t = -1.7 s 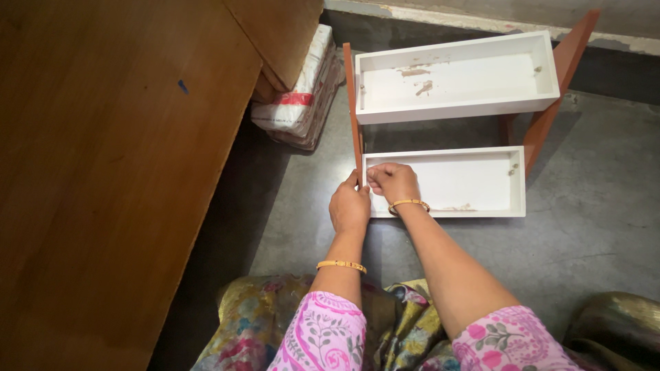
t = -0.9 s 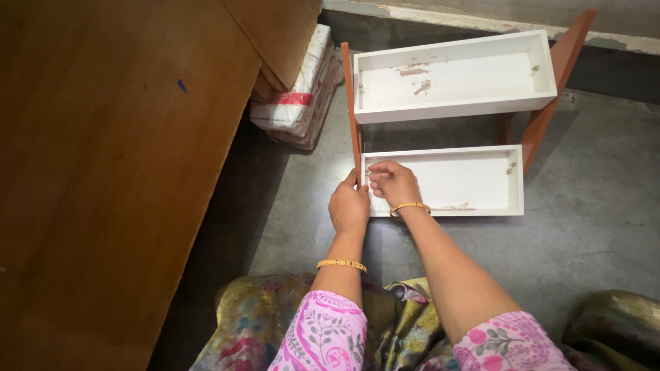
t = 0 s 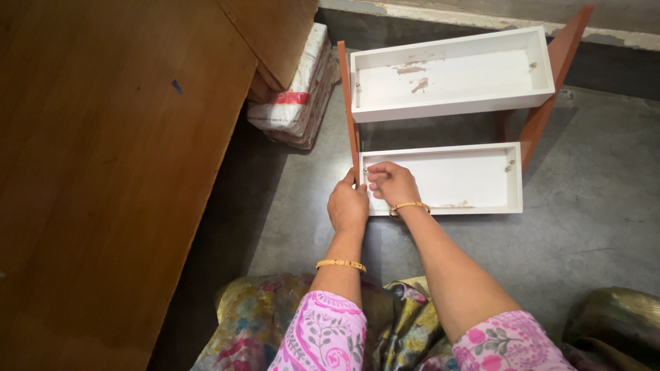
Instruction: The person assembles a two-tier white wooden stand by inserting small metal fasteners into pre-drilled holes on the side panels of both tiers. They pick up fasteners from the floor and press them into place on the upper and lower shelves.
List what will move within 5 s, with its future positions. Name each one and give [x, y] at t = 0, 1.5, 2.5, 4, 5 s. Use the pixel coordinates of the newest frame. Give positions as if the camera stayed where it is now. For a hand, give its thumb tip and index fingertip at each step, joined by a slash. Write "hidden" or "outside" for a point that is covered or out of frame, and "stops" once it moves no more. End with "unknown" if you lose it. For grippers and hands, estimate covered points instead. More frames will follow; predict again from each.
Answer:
right hand: [380, 178]/[370, 170] [380, 182]/[369, 167] [379, 181]/[367, 173] [372, 176]/[369, 165] [368, 170]/[368, 167]

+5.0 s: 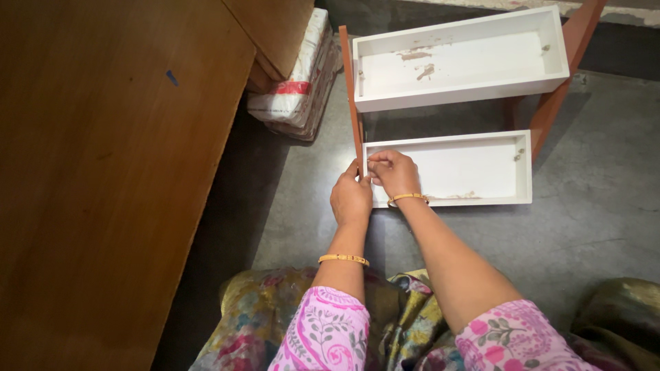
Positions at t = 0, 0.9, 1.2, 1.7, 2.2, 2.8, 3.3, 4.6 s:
two-tier white wooden stand with orange sides: [454, 113] [455, 113] [454, 114] [460, 138] [479, 224] [491, 221] [495, 220] [500, 217]
left hand: [367, 178]/[357, 159] [367, 179]/[359, 160] [367, 181]/[358, 161] [372, 212]/[365, 182] [395, 228]/[367, 202] [386, 196]/[373, 177] [393, 197]/[383, 180] [395, 197]/[384, 179]
right hand: [371, 163]/[370, 160] [373, 163]/[370, 166] [370, 162]/[368, 164] [433, 127]/[434, 107] [442, 213]/[450, 210] [387, 175]/[387, 167] [392, 169]/[397, 181] [395, 178]/[398, 171]

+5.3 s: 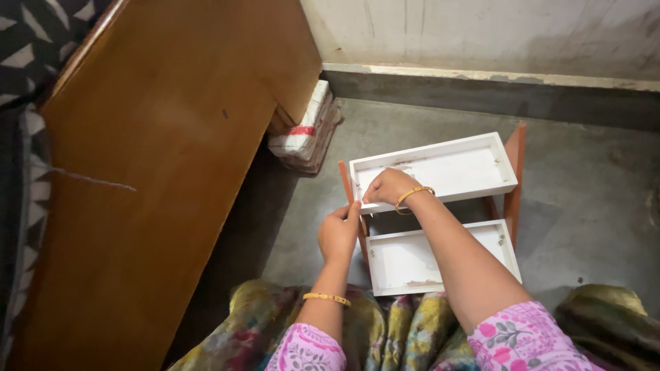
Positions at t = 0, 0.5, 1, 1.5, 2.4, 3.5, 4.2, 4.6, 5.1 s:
two-tier white wooden stand with orange sides: [436, 213] [439, 213] [438, 214] [437, 214] [440, 214] [439, 214] [428, 208] [413, 222] [392, 221]
left hand: [360, 202]/[353, 206] [365, 208]/[356, 204] [365, 209]/[357, 209] [365, 209]/[356, 207] [366, 210]/[358, 208] [365, 212]/[358, 210] [362, 198]/[347, 197] [337, 198]/[324, 191] [430, 175]/[427, 165]
right hand: [368, 202]/[369, 199] [364, 201]/[367, 203] [368, 199]/[366, 203] [373, 202]/[364, 202] [368, 204]/[368, 205] [366, 205]/[370, 205] [433, 142]/[431, 138] [490, 186]/[500, 187] [476, 186]/[475, 174]

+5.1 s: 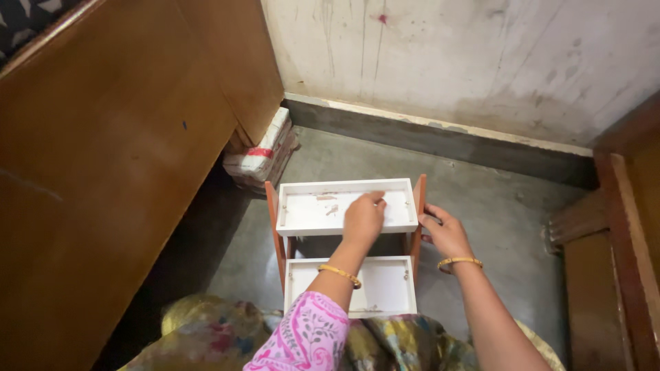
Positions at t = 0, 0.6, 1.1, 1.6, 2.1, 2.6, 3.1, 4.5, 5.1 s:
left hand: [385, 202]/[383, 194] [402, 201]/[397, 207] [400, 203]/[396, 211] [401, 203]/[397, 211] [403, 215]/[391, 217] [402, 222]/[391, 216] [403, 222]/[392, 218] [401, 220]/[391, 215] [400, 197]/[398, 193]
right hand: [421, 217]/[421, 207] [415, 213]/[418, 203] [414, 213]/[418, 202] [414, 214]/[418, 204] [413, 212]/[414, 206] [414, 211]/[415, 215] [412, 211]/[414, 214] [411, 209]/[412, 211] [415, 205]/[415, 209]

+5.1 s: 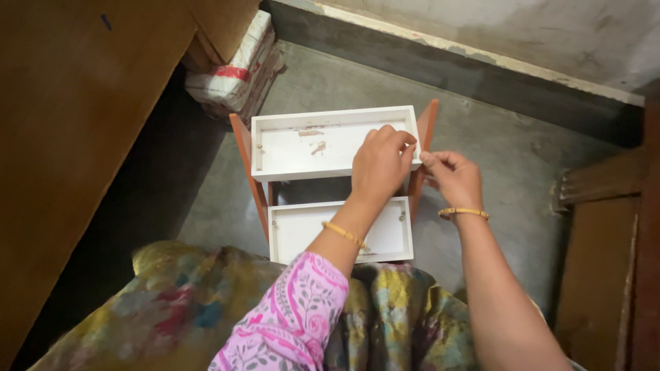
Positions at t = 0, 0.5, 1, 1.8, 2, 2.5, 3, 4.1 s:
two-tier white wooden stand with orange sides: [337, 185] [337, 176] [340, 172] [338, 164] [337, 162] [330, 160] [337, 163] [337, 158]
left hand: [414, 148]/[411, 142] [390, 213]/[391, 211] [402, 199]/[400, 201] [399, 197]/[398, 192] [402, 191]/[399, 191] [404, 190]/[393, 189] [409, 190]/[404, 188] [409, 188]/[399, 188]
right hand: [427, 156]/[426, 160] [412, 214]/[415, 204] [406, 214]/[413, 204] [406, 204]/[413, 192] [407, 202]/[413, 189] [410, 197]/[414, 184] stops

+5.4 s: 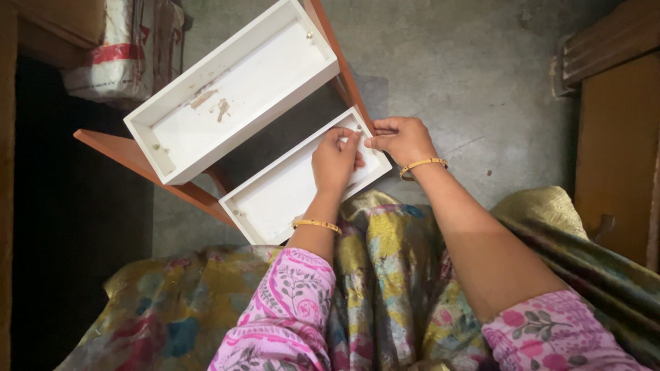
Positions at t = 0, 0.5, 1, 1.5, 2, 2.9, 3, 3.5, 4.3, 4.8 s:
two-tier white wooden stand with orange sides: [266, 130] [265, 130] [266, 129] [265, 130] [265, 129] [262, 131] [264, 131] [263, 131] [261, 133] [273, 111]
left hand: [357, 133]/[353, 138] [354, 132]/[355, 135] [347, 144]/[353, 132] [348, 142]/[356, 135] [348, 143]/[354, 131] [357, 132]/[357, 135] [358, 132]/[355, 132] [357, 134]/[353, 133] [354, 129]/[351, 128] [294, 169]/[289, 164]
right hand: [367, 143]/[371, 126] [368, 144]/[371, 127] [367, 143]/[371, 126] [367, 143]/[372, 126] [367, 143]/[371, 127] [366, 143]/[369, 126] [367, 143]/[370, 126] [365, 144]/[367, 126] [365, 143]/[366, 121] [350, 116]/[353, 109]

